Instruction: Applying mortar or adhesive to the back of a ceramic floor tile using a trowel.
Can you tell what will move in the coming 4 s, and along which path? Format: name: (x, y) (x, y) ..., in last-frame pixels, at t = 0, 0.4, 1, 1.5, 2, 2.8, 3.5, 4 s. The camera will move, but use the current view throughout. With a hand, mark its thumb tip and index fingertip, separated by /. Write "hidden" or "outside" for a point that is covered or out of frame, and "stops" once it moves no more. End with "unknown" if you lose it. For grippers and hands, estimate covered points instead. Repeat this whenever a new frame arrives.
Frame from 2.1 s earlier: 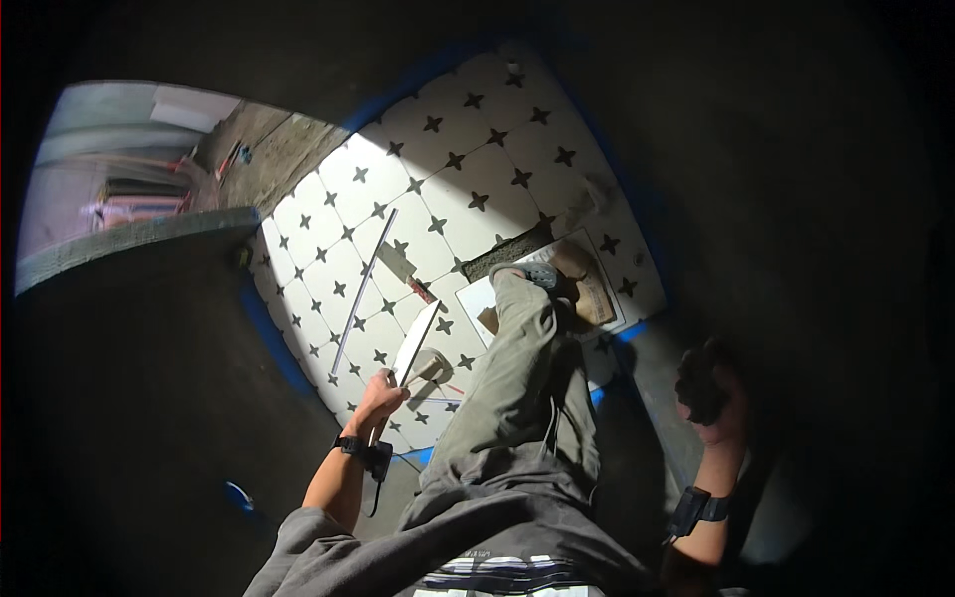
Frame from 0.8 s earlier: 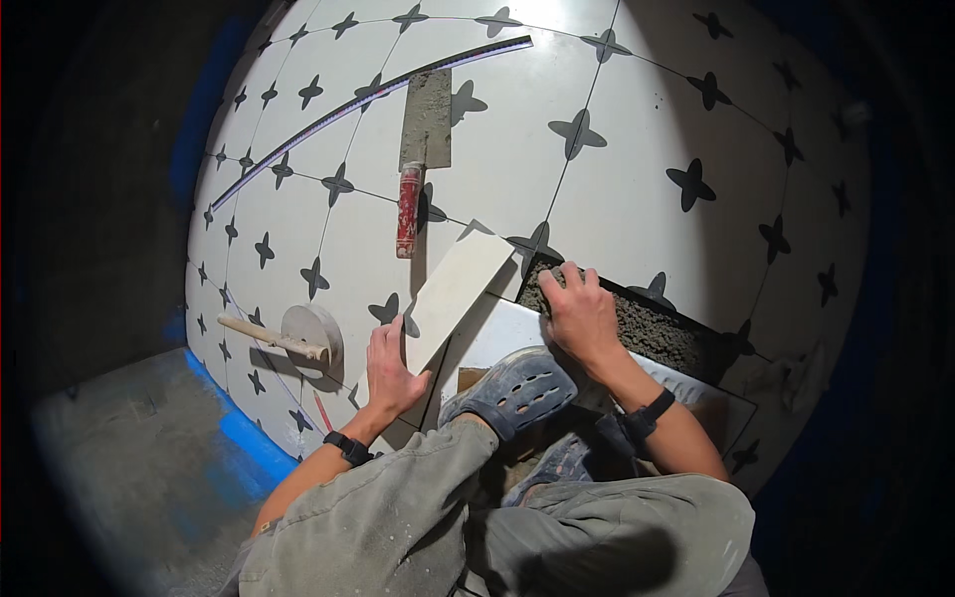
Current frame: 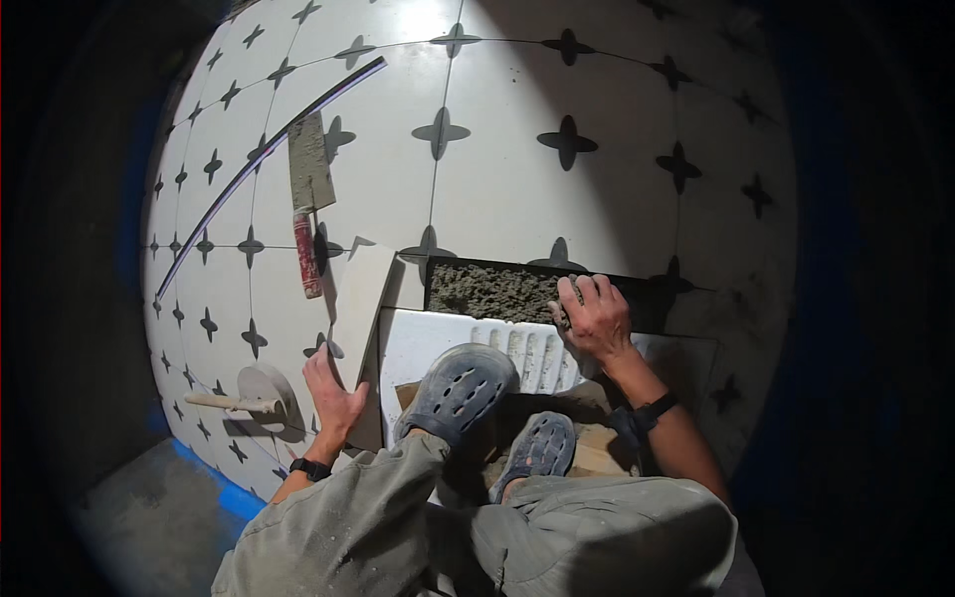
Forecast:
narrow white ceramic tile strip: (352, 328) (352, 327) (344, 325) (341, 302) stops
handful of dark mortar: (576, 301) (626, 310) (572, 297) hidden hidden hidden hidden hidden
left hand: (360, 383)/(324, 344) (360, 376)/(318, 342) (360, 374)/(316, 342) (439, 328)/(428, 293) (441, 302)/(446, 275) (444, 302)/(451, 280) (609, 289)/(632, 260) (620, 309)/(636, 273)
right hand: (559, 302)/(563, 283) (616, 305)/(625, 287) (561, 292)/(571, 289) (494, 288)/(499, 280) (496, 291)/(493, 270) (548, 300)/(548, 288) (630, 300)/(636, 282) (661, 320)/(666, 307)

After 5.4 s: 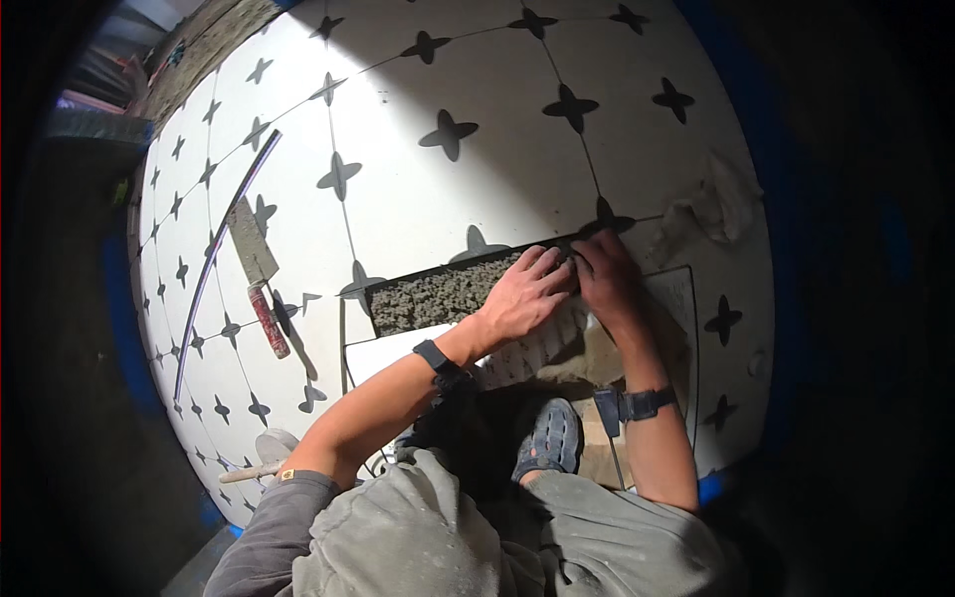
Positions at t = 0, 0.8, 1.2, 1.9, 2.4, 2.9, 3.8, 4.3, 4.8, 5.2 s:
dirty white rag: (707, 209) (707, 209) (707, 209) (707, 209) (707, 209) (702, 200) (572, 247) (706, 292) (689, 292) (681, 292)
left hand: (548, 308)/(562, 287) (454, 321)/(456, 293) (446, 289)/(452, 274) (486, 315)/(494, 288) (560, 246)/(559, 208) (490, 280)/(493, 270) (570, 237)/(580, 242) (400, 296)/(386, 289) (393, 320)/(389, 296) (428, 346)/(424, 310)
right hand: (582, 256)/(581, 242) (513, 295)/(520, 280) (487, 292)/(494, 293) (512, 283)/(509, 271) (641, 306)/(646, 298) (699, 206)/(722, 188) (586, 263)/(576, 246) (704, 297)/(722, 273) (685, 297)/(706, 281) (677, 295)/(699, 278)

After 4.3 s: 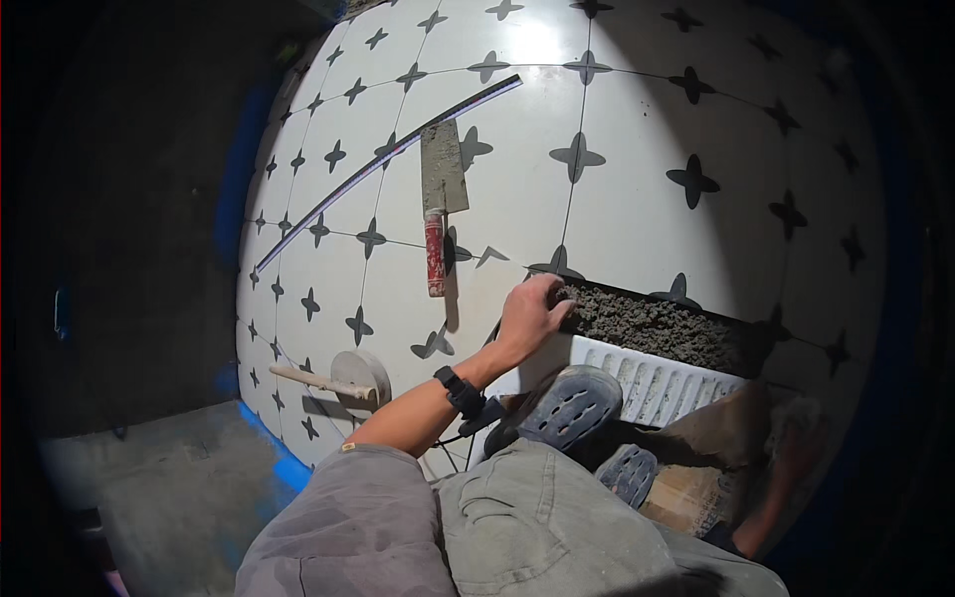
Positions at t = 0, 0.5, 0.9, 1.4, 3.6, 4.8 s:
dirty white rag: (795, 418) (780, 410) (776, 407) (773, 404) (807, 412) (812, 413)
left hand: (573, 298)/(562, 285) (553, 316)/(563, 293) (577, 356)/(593, 323) (604, 356)/(619, 340) (694, 376)/(712, 362) (709, 358)/(720, 346)
right hand: (793, 421)/(813, 409) (776, 414)/(796, 408) (773, 409)/(794, 403) (771, 407)/(795, 400) (782, 418)/(799, 403) (746, 395)/(751, 390)

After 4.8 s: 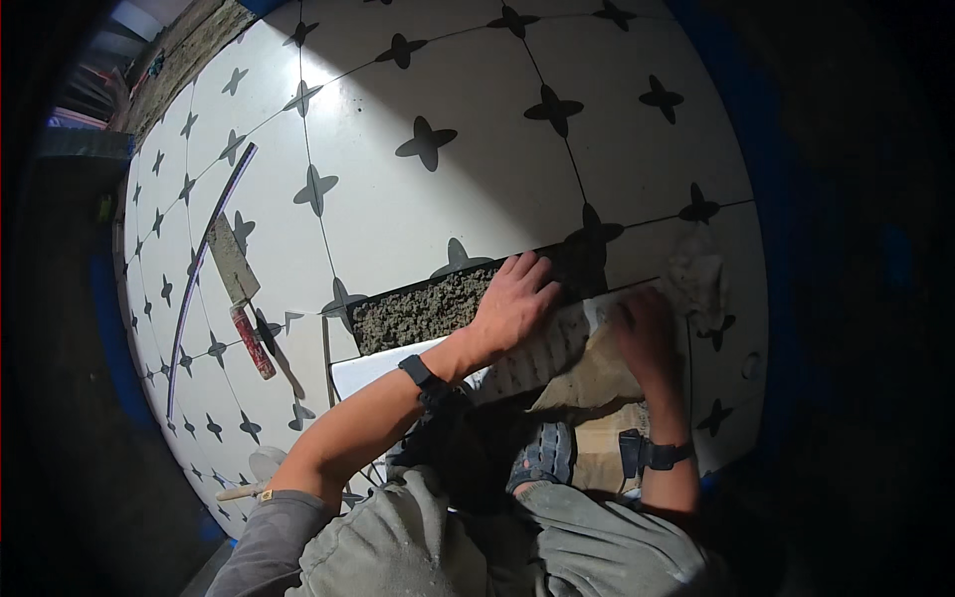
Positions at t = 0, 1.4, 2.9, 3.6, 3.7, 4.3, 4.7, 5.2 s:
left hand: (546, 303)/(553, 285) (403, 335)/(396, 318) (394, 348)/(392, 331) (433, 365)/(428, 333) (431, 374)/(426, 340) (414, 369)/(410, 347) (455, 345)/(463, 324) (477, 274)/(505, 294)
right hand: (619, 312)/(623, 304) (612, 299)/(597, 271) (567, 326)/(558, 307) (504, 344)/(489, 319) (498, 349)/(484, 323) (547, 328)/(546, 301) (531, 302)/(527, 291) (484, 336)/(487, 280)

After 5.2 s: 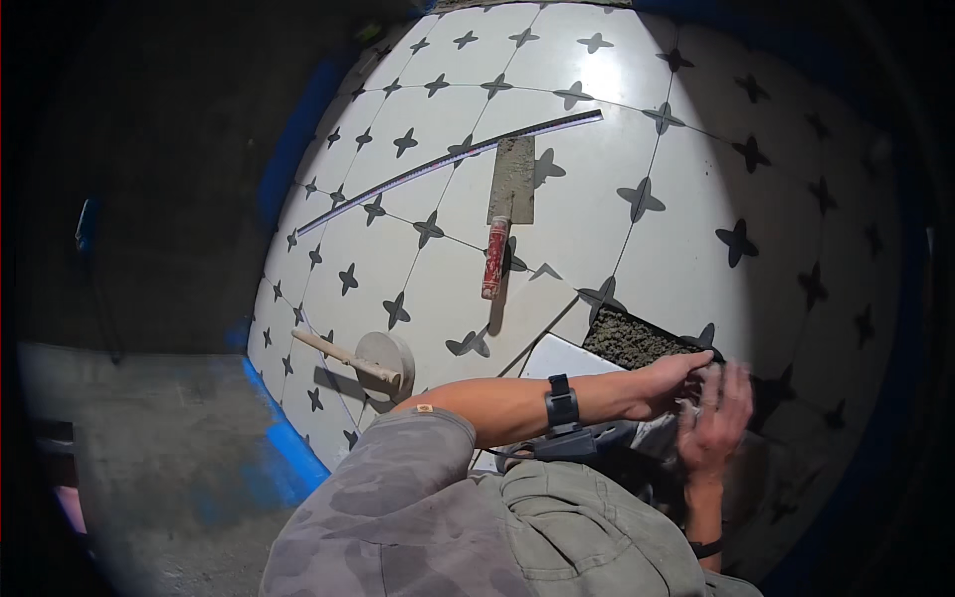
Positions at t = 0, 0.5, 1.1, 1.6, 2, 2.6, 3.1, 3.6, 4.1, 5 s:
narrow white ceramic tile strip: (507, 331) (505, 342) (506, 360) (158, 478) (133, 480) outside outside hidden hidden hidden
left hand: (710, 354)/(714, 381) (480, 396)/(458, 346) (463, 430)/(445, 384) (162, 522)/(191, 524) (143, 530)/(159, 525) (142, 11)/(160, 43) unknown
right hand: (688, 399)/(720, 365) (758, 448)/(757, 474) (828, 536)/(836, 530) unknown

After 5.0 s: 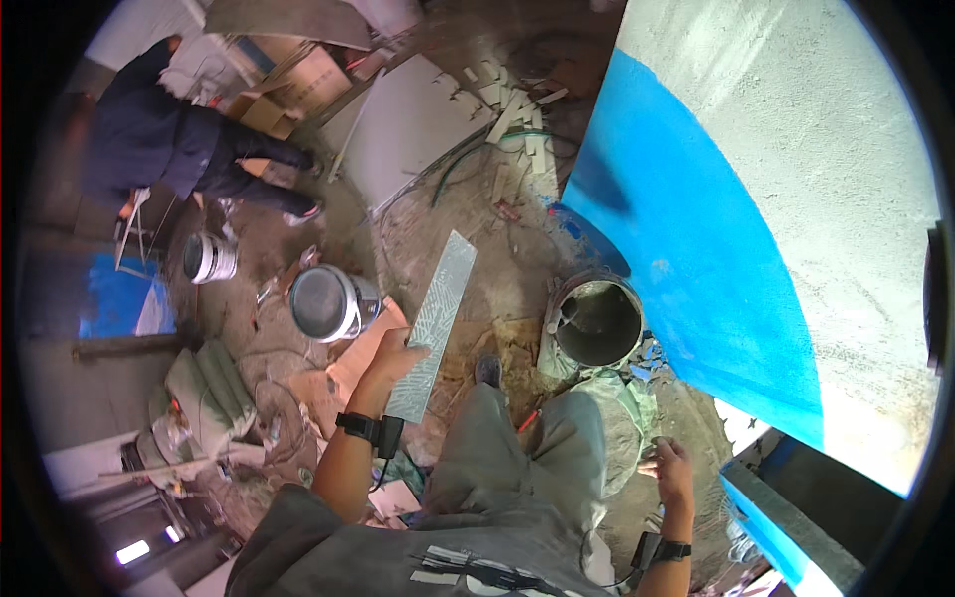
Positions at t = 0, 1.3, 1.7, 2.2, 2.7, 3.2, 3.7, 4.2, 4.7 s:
narrow white ceramic tile strip: (433, 325) (530, 260) stops
mortar bucket: (595, 324) (602, 317) (586, 339) (574, 351) stops
wooden-handled trowel: (564, 316) (608, 358) (612, 346) (573, 329) (584, 398) (543, 368) (582, 343) (578, 351) (588, 356)
left hand: (427, 353)/(430, 342) (596, 273)/(603, 270) (574, 319)/(591, 305) (554, 332)/(576, 318) (552, 344)/(570, 328) stops
right hand: (661, 441)/(652, 445) (593, 384)/(599, 387) (598, 351)/(597, 354) (560, 340)/(567, 341) (568, 412)/(572, 415) (538, 368)/(530, 380) (562, 354)/(568, 352) (560, 361)/(563, 359) (567, 362)/(571, 359)

